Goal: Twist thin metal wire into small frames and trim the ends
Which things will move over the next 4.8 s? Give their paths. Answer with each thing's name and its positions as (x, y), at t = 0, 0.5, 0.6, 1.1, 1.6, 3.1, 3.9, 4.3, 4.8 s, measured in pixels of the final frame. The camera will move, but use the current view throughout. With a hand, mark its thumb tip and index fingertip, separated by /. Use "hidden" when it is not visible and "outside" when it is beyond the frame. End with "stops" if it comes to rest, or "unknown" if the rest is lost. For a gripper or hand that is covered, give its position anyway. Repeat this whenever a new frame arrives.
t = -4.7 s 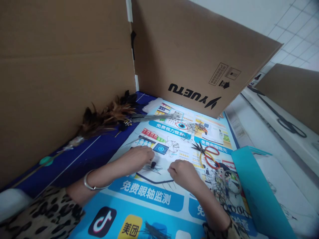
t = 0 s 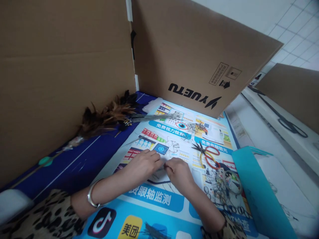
left hand: (158, 168)/(159, 167) (156, 167)/(159, 169) (156, 164)/(159, 167) (162, 164)/(161, 164) (164, 163)/(162, 164) (141, 159)/(144, 163) (153, 164)/(156, 166) (156, 169)/(157, 171) (160, 164)/(161, 166)
right hand: (168, 167)/(166, 171) (169, 167)/(166, 171) (168, 167)/(165, 169) (166, 162)/(166, 161) (166, 161)/(165, 160) (167, 170)/(168, 173) (166, 166)/(165, 171) (167, 167)/(166, 174) (166, 165)/(164, 164)

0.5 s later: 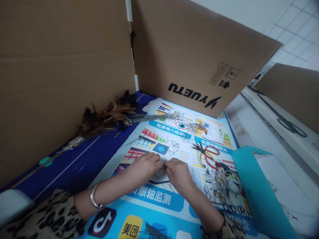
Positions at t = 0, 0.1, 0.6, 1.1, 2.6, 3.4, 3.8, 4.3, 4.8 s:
left hand: (156, 167)/(159, 169) (156, 164)/(159, 167) (162, 163)/(161, 164) (164, 163)/(162, 164) (141, 159)/(144, 163) (153, 164)/(157, 166) (156, 169)/(157, 171) (160, 163)/(161, 166) (164, 162)/(161, 164)
right hand: (169, 167)/(166, 171) (168, 166)/(165, 169) (166, 162)/(166, 161) (166, 161)/(165, 160) (167, 170)/(168, 173) (166, 166)/(165, 171) (167, 167)/(166, 173) (166, 164)/(164, 164) (166, 161)/(165, 161)

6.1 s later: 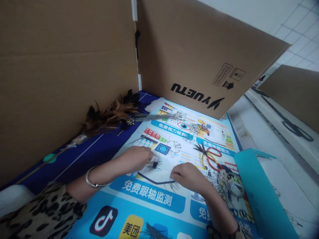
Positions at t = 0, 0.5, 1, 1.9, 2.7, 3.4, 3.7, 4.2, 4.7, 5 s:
left hand: (150, 159)/(149, 161) (147, 160)/(148, 162) (150, 162)/(149, 164) (157, 166)/(160, 168) (158, 169)/(159, 172) (163, 162)/(163, 164) (165, 162)/(163, 164) (165, 161)/(162, 164) (160, 160)/(160, 163) (149, 158)/(149, 160)
right hand: (175, 175)/(176, 181) (172, 174)/(172, 178) (169, 171)/(169, 175) (167, 167)/(166, 172) (169, 170)/(166, 175) (166, 164)/(166, 164) (167, 163)/(167, 163) (166, 163)/(167, 163) (170, 170)/(169, 170) (178, 179)/(177, 184)

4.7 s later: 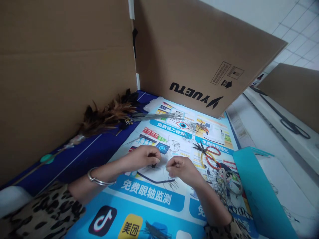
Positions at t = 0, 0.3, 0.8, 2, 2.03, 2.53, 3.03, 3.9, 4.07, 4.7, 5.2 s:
left hand: (159, 159)/(159, 162) (148, 157)/(148, 159) (148, 158)/(147, 161) (149, 160)/(150, 162) (149, 160)/(150, 162) (154, 162)/(153, 164) (153, 165)/(154, 168) (153, 163)/(154, 167) (154, 164)/(155, 167) (156, 166)/(156, 169) (160, 159)/(162, 162)
right hand: (169, 169)/(168, 169) (178, 178)/(176, 183) (172, 173)/(172, 177) (169, 172)/(169, 176) (169, 172)/(169, 176) (170, 162)/(166, 161) (167, 167)/(164, 168) (167, 164)/(165, 166) (167, 165)/(165, 168) (167, 168)/(165, 170) (167, 163)/(166, 163)

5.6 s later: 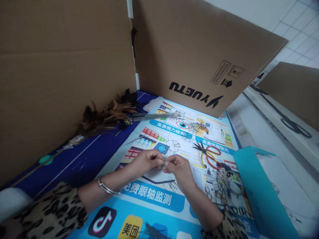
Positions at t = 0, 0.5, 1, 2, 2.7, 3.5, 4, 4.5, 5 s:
left hand: (164, 162)/(162, 164) (165, 162)/(162, 164) (150, 166)/(148, 169) (153, 167)/(155, 169) (154, 166)/(157, 169) (156, 163)/(159, 166) (162, 161)/(162, 162) (164, 160)/(162, 162) (157, 157)/(158, 161)
right hand: (165, 162)/(167, 162) (165, 162)/(167, 162) (176, 179)/(170, 182) (164, 168)/(164, 173) (168, 168)/(166, 171) (168, 165)/(165, 168) (166, 162)/(165, 162) (167, 161)/(166, 161) (172, 175)/(170, 175)

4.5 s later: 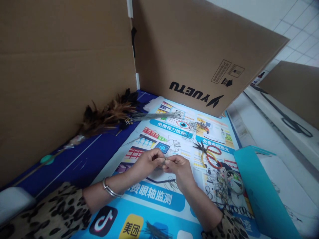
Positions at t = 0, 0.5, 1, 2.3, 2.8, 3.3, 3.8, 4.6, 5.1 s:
left hand: (165, 159)/(163, 161) (158, 157)/(158, 161) (144, 161)/(148, 164) (157, 164)/(156, 169) (155, 164)/(157, 169) (157, 166)/(157, 169) (156, 164)/(160, 165) (164, 162)/(162, 163) (158, 156)/(159, 159)
right hand: (168, 160)/(167, 161) (172, 174)/(171, 175) (173, 174)/(170, 178) (166, 167)/(163, 169) (168, 168)/(164, 170) (169, 167)/(166, 172) (168, 165)/(165, 168) (167, 161)/(166, 161) (169, 169)/(168, 170)

